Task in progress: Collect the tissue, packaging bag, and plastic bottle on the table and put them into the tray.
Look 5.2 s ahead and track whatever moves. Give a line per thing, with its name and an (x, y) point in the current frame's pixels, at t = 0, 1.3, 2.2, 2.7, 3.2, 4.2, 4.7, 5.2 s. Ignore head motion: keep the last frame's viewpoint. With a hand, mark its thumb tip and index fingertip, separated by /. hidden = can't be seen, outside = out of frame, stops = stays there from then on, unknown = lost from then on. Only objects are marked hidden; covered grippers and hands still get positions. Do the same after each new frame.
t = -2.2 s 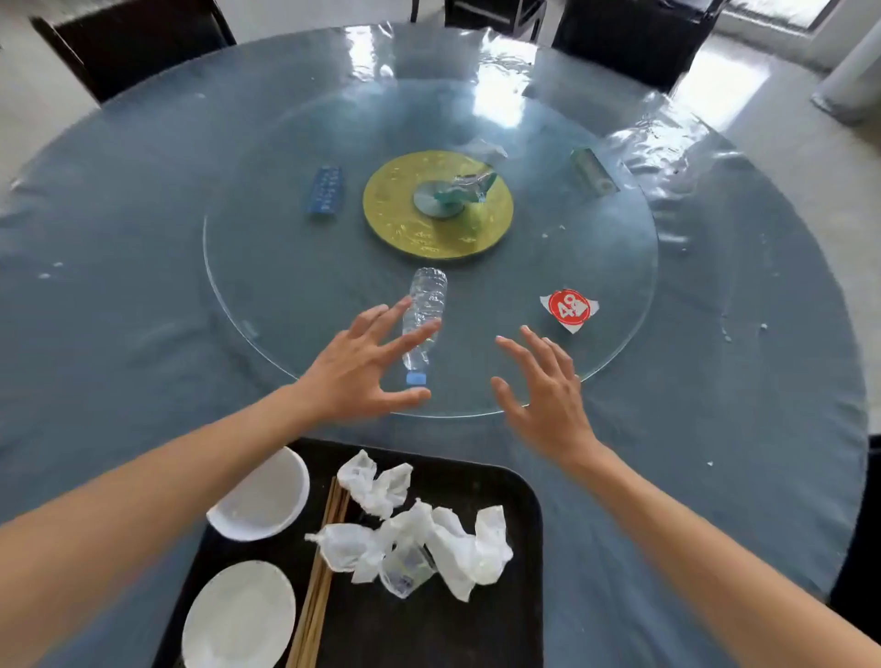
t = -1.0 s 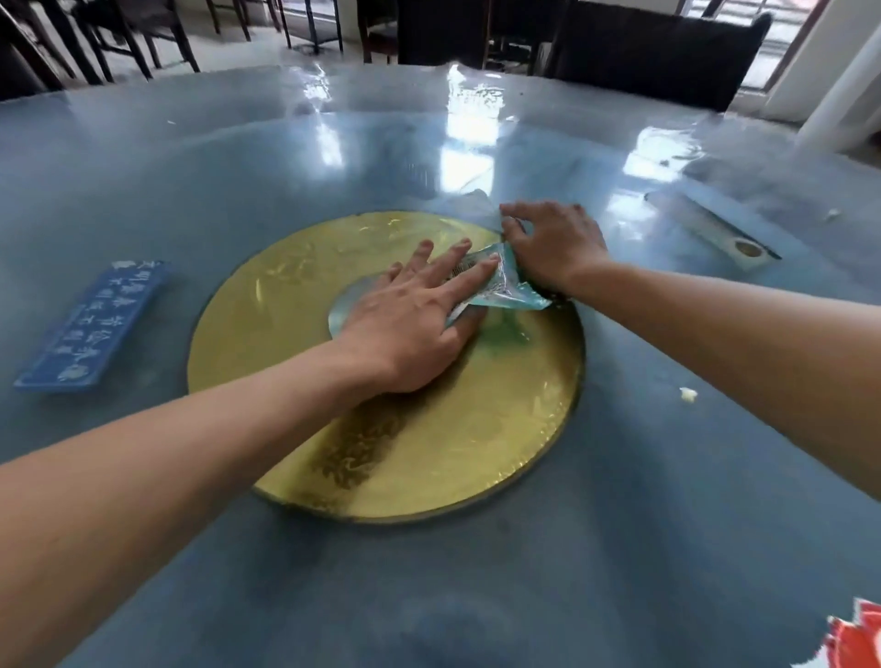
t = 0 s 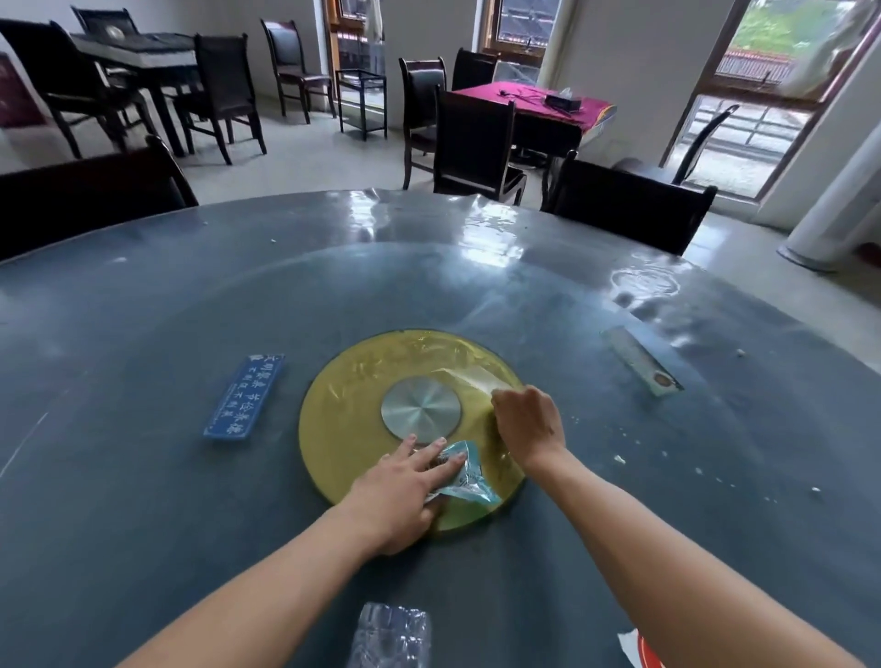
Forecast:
clear plastic wrapper: (478, 381) hidden outside outside stops
plastic bottle with blue cap: (391, 639) (391, 639) (391, 639) (391, 639) (391, 639) outside hidden hidden

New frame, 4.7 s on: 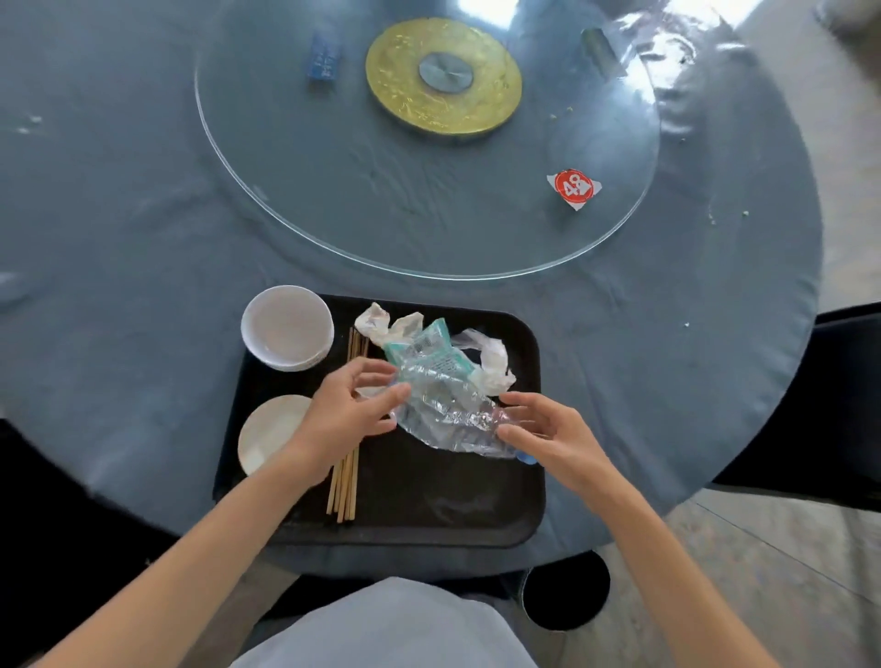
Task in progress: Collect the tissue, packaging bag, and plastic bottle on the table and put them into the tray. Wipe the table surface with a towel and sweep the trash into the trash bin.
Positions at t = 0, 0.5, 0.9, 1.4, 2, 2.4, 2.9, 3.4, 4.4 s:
plastic bottle with blue cap: (452, 417) (435, 487) (440, 490) (449, 491) stops
left hand: (408, 390)/(400, 373) (395, 487)/(382, 474) (405, 490)/(378, 461) (538, 527)/(535, 451) outside outside unknown
right hand: (502, 430)/(499, 400) (479, 484)/(476, 462) (492, 490)/(495, 453) (616, 554)/(642, 509) outside outside unknown

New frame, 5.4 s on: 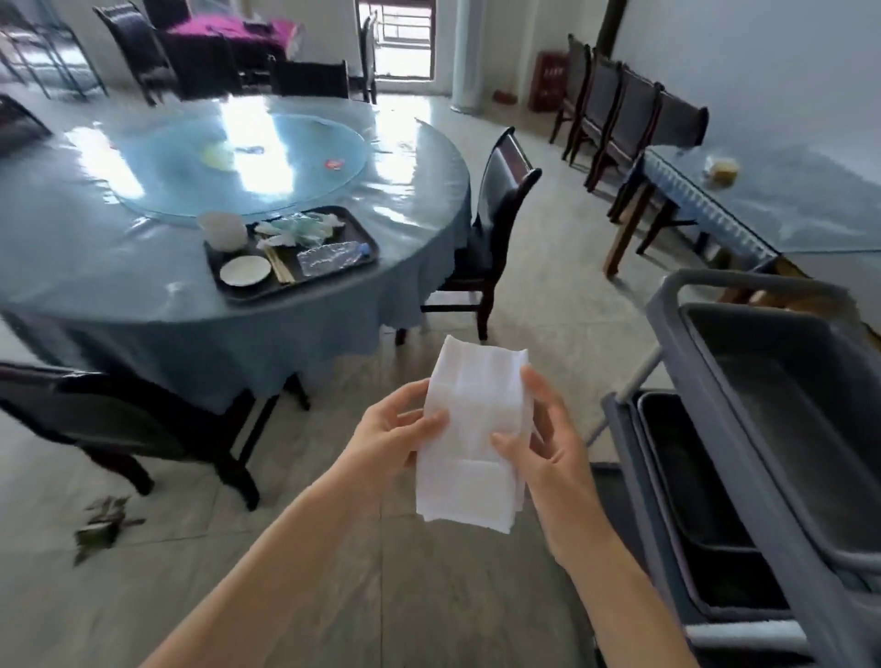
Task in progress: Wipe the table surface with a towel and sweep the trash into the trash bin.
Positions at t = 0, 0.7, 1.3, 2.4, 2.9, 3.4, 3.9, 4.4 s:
white towel: (474, 434) (46, 420) outside outside outside outside outside outside
left hand: (448, 418)/(451, 386) outside outside outside outside outside outside outside
right hand: (497, 434)/(527, 369) (46, 381)/outside outside outside outside outside outside outside

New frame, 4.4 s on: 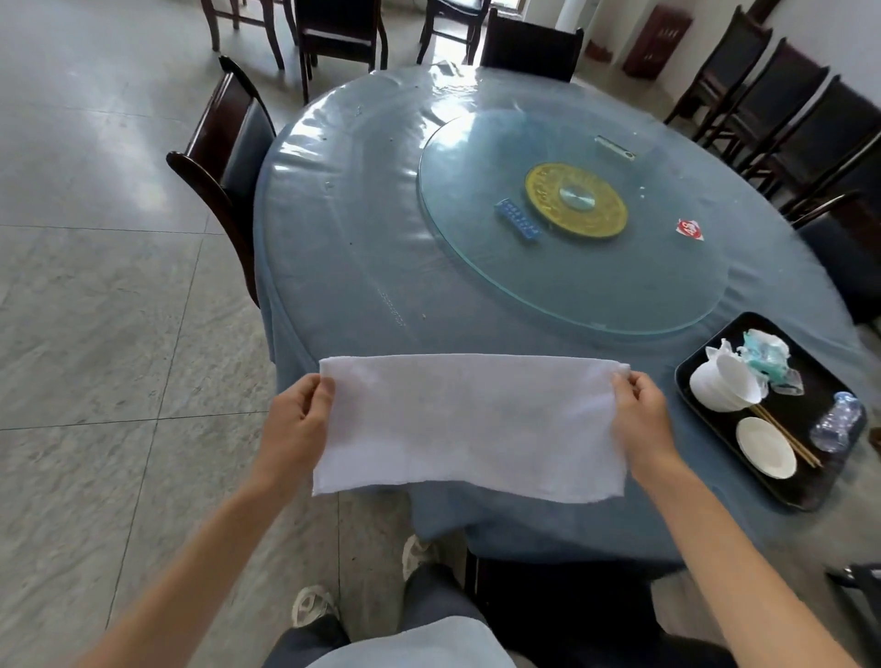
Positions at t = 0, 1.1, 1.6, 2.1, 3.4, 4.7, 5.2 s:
white towel: (471, 424) (490, 406) (479, 403) (425, 341) (349, 231) (338, 140) (349, 115)
left hand: (330, 376)/(348, 397) (492, 449)/(480, 413) (497, 454)/(480, 414) (432, 382)/(422, 350) (345, 259)/(350, 232) (327, 160)/(339, 135) (333, 130)/(349, 110)
right hand: (618, 372)/(609, 393) (509, 420)/(492, 392) (515, 439)/(482, 402) (448, 374)/(426, 341) (362, 263)/(352, 231) (339, 167)/(342, 140) (342, 133)/(353, 117)

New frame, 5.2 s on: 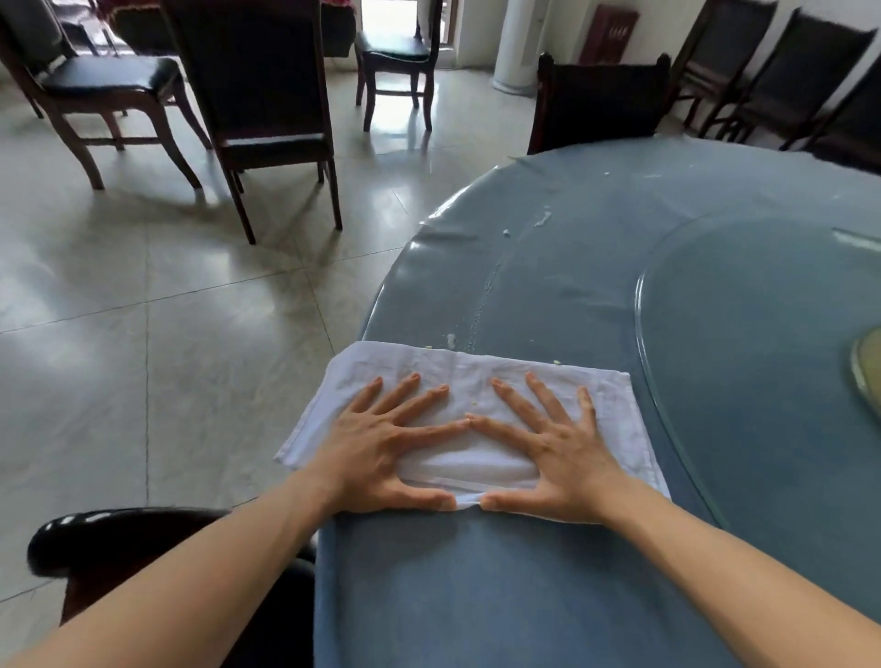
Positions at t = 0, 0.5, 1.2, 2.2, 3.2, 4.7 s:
white towel: (472, 424) (468, 356) (488, 260) (535, 195) (589, 165) (711, 147)
left hand: (453, 496)/(472, 414) (437, 409)/(463, 345) (449, 287)/(484, 251) (498, 212)/(535, 188) (555, 176)/(591, 159) (676, 141)/(713, 147)
right hand: (484, 498)/(472, 411) (462, 415)/(466, 349) (469, 296)/(484, 257) (512, 217)/(538, 196) (568, 179)/(593, 166) (680, 161)/(715, 149)

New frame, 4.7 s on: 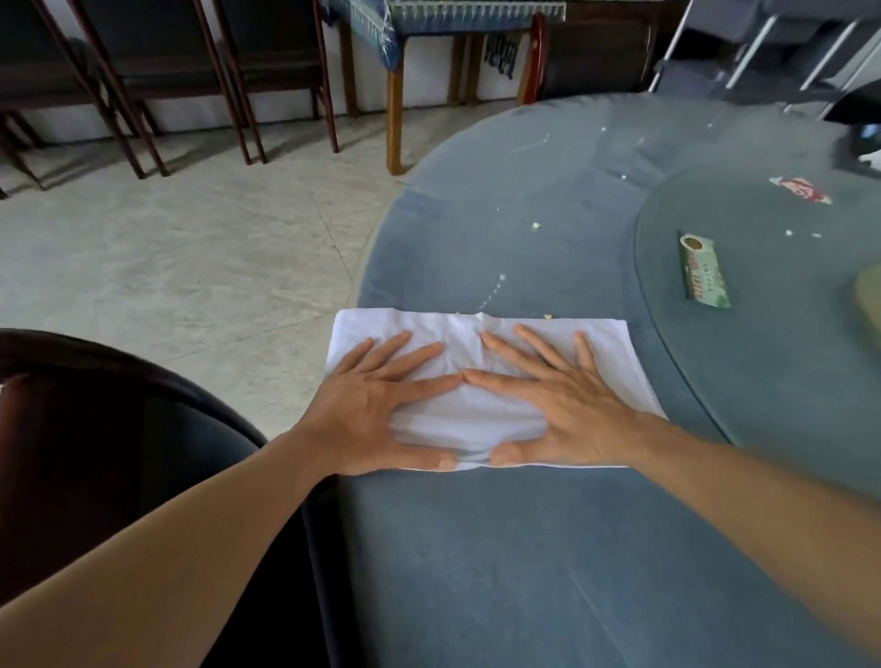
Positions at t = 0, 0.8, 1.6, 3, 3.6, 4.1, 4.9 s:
white towel: (482, 386) (466, 258) (482, 194) (580, 137) (625, 117) (660, 108) (720, 110)
left hand: (451, 462)/(466, 373) (424, 291)/(458, 246) (446, 210)/(485, 184) (555, 145)/(588, 138) (604, 121)/(634, 116) (637, 113)/(670, 111) (697, 105)/(727, 113)
right hand: (489, 458)/(466, 370) (455, 307)/(462, 250) (470, 234)/(490, 194) (568, 156)/(590, 139) (612, 134)/(636, 120) (646, 118)/(670, 110) (702, 119)/(730, 114)

